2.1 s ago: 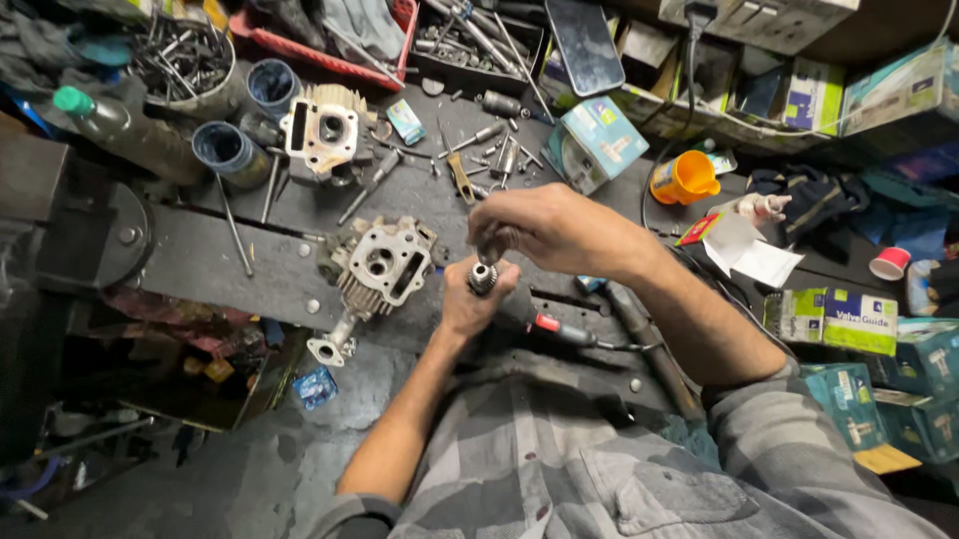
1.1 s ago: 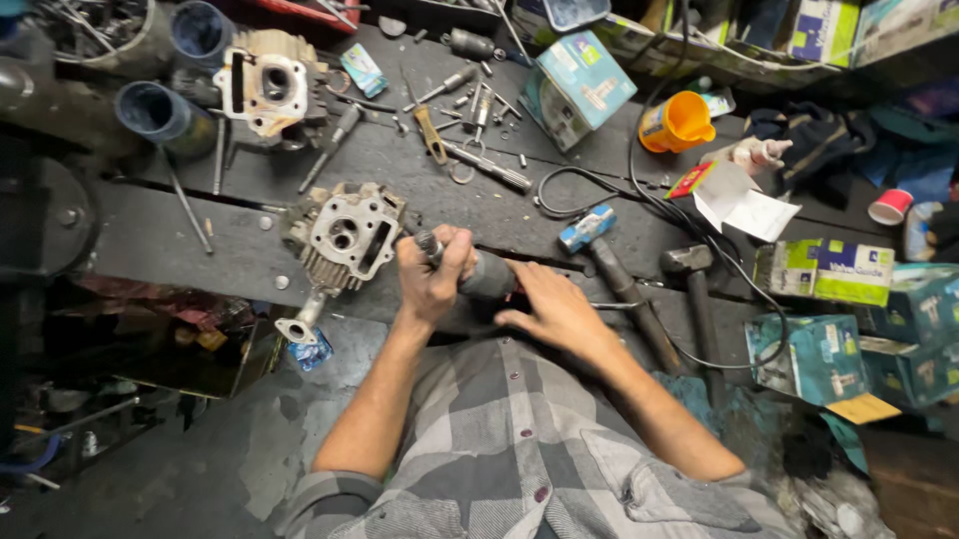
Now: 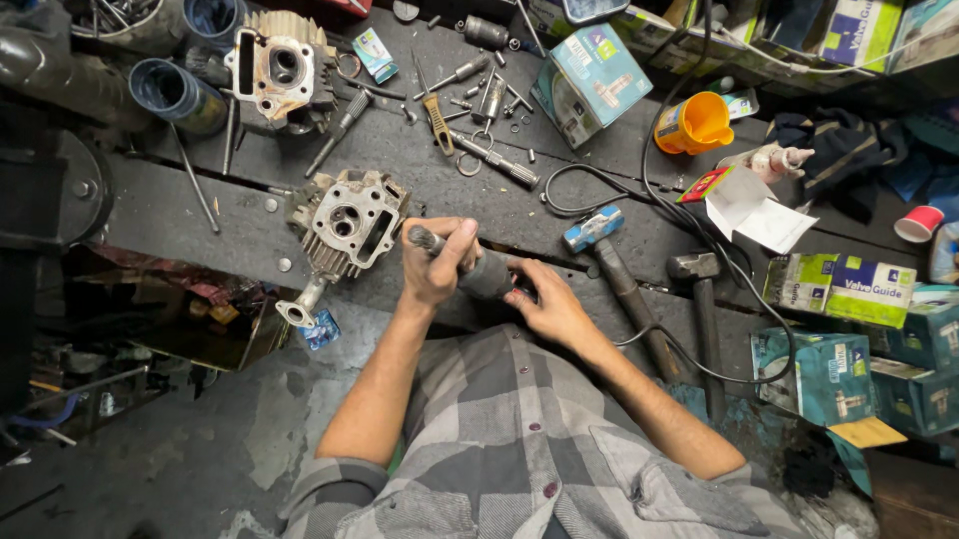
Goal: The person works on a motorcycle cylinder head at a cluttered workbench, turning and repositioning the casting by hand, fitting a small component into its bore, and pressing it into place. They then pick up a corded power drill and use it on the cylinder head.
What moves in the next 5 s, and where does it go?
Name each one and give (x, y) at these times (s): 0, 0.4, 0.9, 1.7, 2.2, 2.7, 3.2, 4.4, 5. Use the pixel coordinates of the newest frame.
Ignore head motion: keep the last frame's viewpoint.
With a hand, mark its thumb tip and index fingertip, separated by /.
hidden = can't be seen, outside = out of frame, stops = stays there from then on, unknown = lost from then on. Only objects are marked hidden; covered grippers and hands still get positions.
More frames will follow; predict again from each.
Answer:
grey corded power drill: (485, 275) (488, 273) (487, 275) (487, 276) (486, 277) (487, 277) (485, 285) (477, 300) (472, 298)
cylindrical grinding bit: (421, 237) (438, 237) (439, 232) (441, 224) (438, 224) (441, 222) (428, 232) (440, 220) (418, 252)
T-shaped chuck key: (517, 100) (517, 100) (517, 100) (517, 100) (517, 100) (517, 100) (509, 96) (486, 251) (470, 255)
left hand: (468, 221)/(470, 258) (474, 209)/(476, 247) (479, 212)/(475, 248) (482, 209)/(478, 247) (481, 208)/(477, 250) (488, 241)/(478, 239) (484, 240)/(476, 249) (462, 263)/(437, 228) (484, 291)/(449, 246)
right hand: (508, 300)/(508, 265) (507, 298)/(508, 265) (506, 298)/(512, 274) (507, 299)/(511, 276) (507, 299)/(513, 276) (516, 281)/(516, 261) (513, 103)/(509, 94) (471, 266)/(484, 225) (458, 258)/(472, 238)

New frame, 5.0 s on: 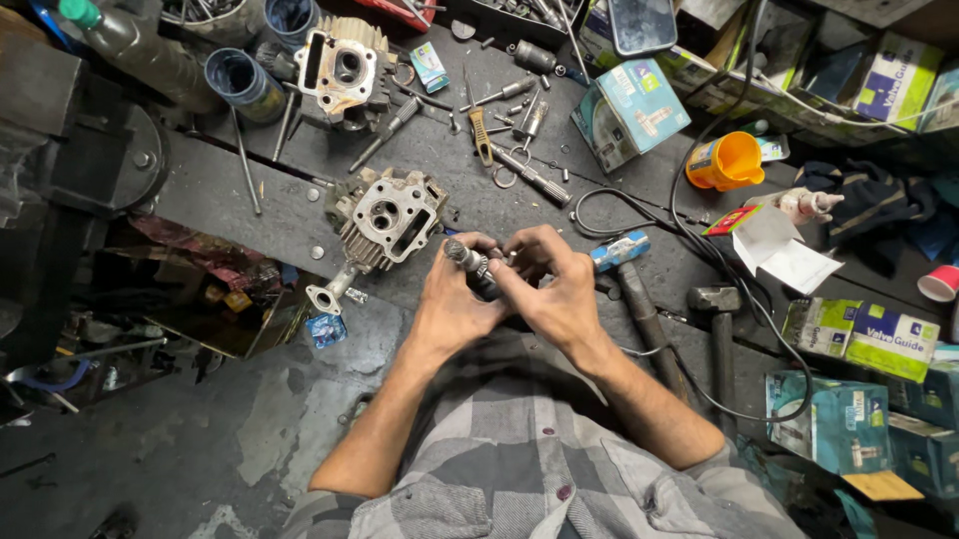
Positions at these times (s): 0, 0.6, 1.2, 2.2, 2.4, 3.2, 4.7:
grey corded power drill: (502, 299) (512, 309) (475, 295) (515, 304) (515, 298) (522, 273) (531, 269)
cylindrical grinding bit: (456, 250) (451, 261) hidden (459, 246) (456, 253) (456, 240) (474, 215)
T-shaped chuck key: (506, 258) (503, 277) (468, 283) (497, 295) (506, 290) (518, 286) (522, 271)
long steel tube tool: (530, 175) (530, 175) (530, 175) (530, 175) (521, 166) (812, 330) (863, 426)
left hand: (514, 295)/(486, 247) (513, 285)/(482, 261) (519, 289)/(463, 242) (507, 295)/(478, 235) (482, 278)/(476, 247) (488, 262)/(489, 248) (497, 238)/(500, 222)
right hand: (496, 258)/(511, 241) (505, 239)/(509, 211) (464, 203)/(459, 175) (503, 188)/(483, 192) (525, 180)/(540, 160) (787, 313)/(748, 276) (712, 399)/(657, 360)

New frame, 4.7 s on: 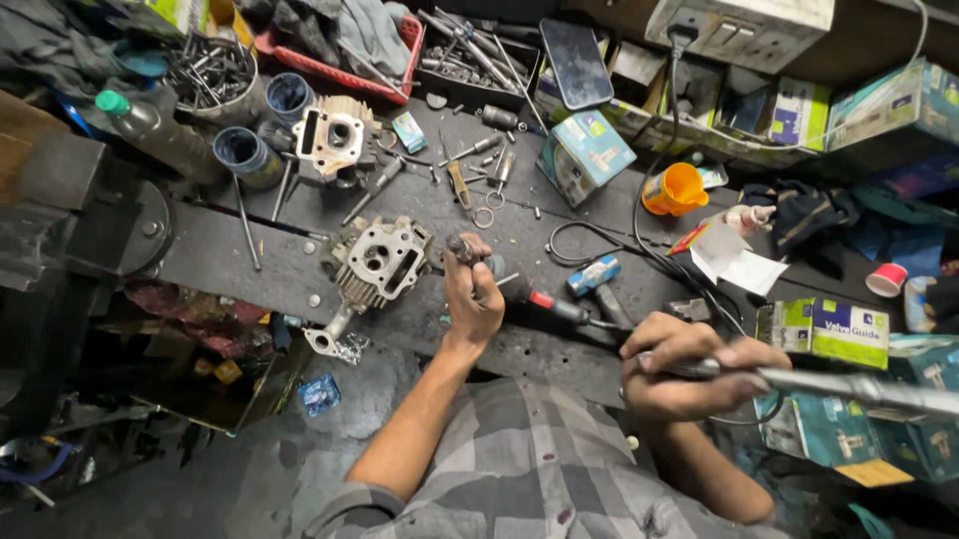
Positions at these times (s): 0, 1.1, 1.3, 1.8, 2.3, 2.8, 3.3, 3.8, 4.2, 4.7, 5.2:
grey corded power drill: (512, 289) (510, 288) (507, 288) (497, 284) (505, 279) (506, 281) (506, 279) (504, 275) (505, 273) (504, 271) (488, 278)
cylindrical grinding bit: (457, 246) (448, 230) (448, 232) (456, 210) (454, 221) (449, 235) (440, 229) (436, 230) stops
T-shaped chuck key: (502, 281) (496, 271) (496, 274) (490, 268) (501, 269) (497, 279) (489, 273) (487, 273) (483, 275) (477, 277) (474, 274)
long steel tube tool: (809, 382) (635, 319) (550, 278) (522, 237) (813, 276) (784, 270) (743, 281) (716, 299) (564, 290) (638, 192) (603, 211)
left hand: (480, 264)/(481, 250) (471, 250)/(470, 239) (473, 252)/(471, 239) (478, 249)/(473, 215) (475, 247)/(473, 228) (473, 259)/(469, 241) (467, 250)/(461, 234) stops
right hand: (681, 377)/(631, 353) (587, 317)/(576, 292) (531, 297)/(527, 287) (496, 264)/(499, 259) (830, 287)/(779, 233) (712, 290)/(673, 266) (671, 293)/(642, 282) (648, 304)/(620, 301) (553, 292)/(554, 295) (624, 203)/(639, 175) (501, 285)/(493, 257)

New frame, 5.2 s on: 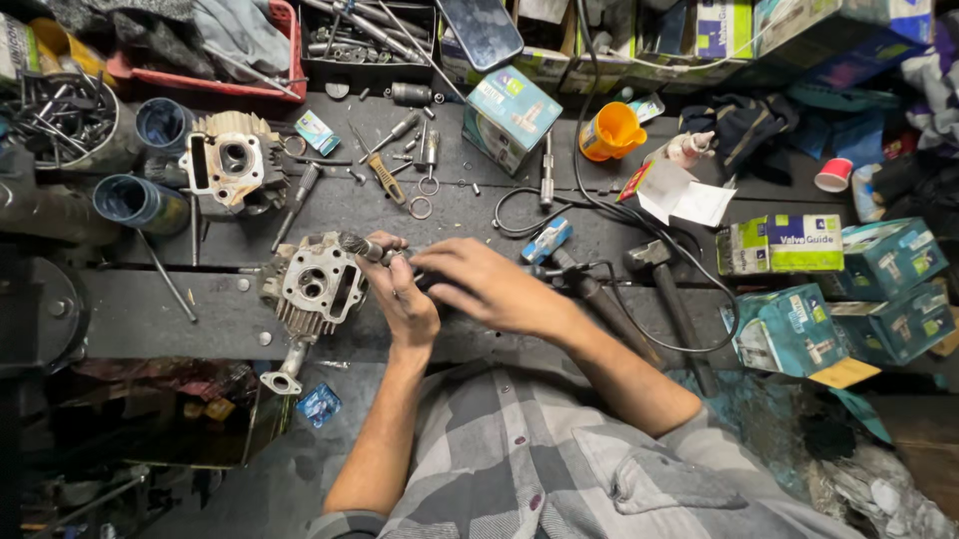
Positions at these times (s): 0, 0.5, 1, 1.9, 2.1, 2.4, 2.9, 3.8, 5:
grey corded power drill: (430, 280) (444, 269) (454, 271) (537, 311) (546, 305) (585, 264) (599, 262) (560, 295) (341, 317)
cylinder head with intake pipe: (318, 283) (318, 283) (318, 283) (318, 283) (318, 283) (318, 283) (327, 285) (371, 327) (344, 336)
cylindrical grinding bit: (354, 244) (356, 240) (376, 180) (399, 234) (400, 242) (438, 219) (441, 240) (416, 299) (295, 337)
T-shaped chuck key: (417, 277) (560, 206) (564, 186) (564, 186) (564, 186) (564, 186) (564, 186) hidden hidden
left hand: (399, 261)/(391, 242) (417, 262)/(401, 234) (407, 214)/(421, 218) (474, 291)/(495, 286) (477, 310)/(499, 294) (331, 322)/(301, 313) (289, 306)/(276, 300) (289, 262)/(297, 259) (217, 284)/(275, 296)
right hand: (440, 289)/(425, 263) (564, 211)/(560, 208) (498, 324)/(489, 270) (575, 352)/(561, 281) (588, 346)/(569, 279) (622, 325)/(610, 289) (641, 320)/(621, 269) (626, 335)/(558, 259) (362, 271)/(343, 278)

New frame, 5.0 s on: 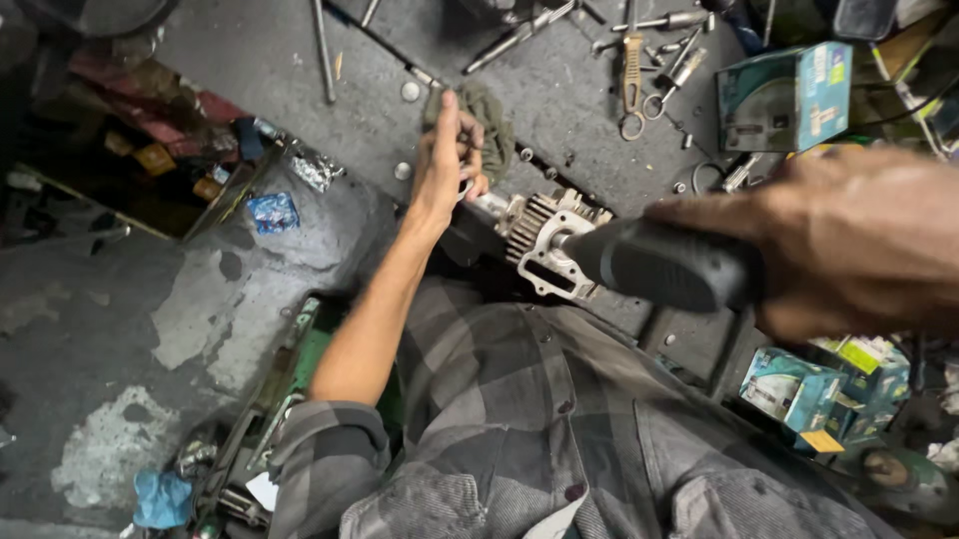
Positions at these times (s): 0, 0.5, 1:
grey corded power drill: (659, 264) (632, 260) (785, 295)
cylinder head with intake pipe: (551, 244) (564, 261) (577, 254)
cylindrical grinding bit: (562, 240) (598, 252) (628, 262)
left hand: (442, 97)/(476, 146) (455, 106)/(480, 145) (449, 171)/(466, 189)
right hand: (794, 264)/(669, 217) (741, 262)/(676, 238) (835, 371)/(810, 266)

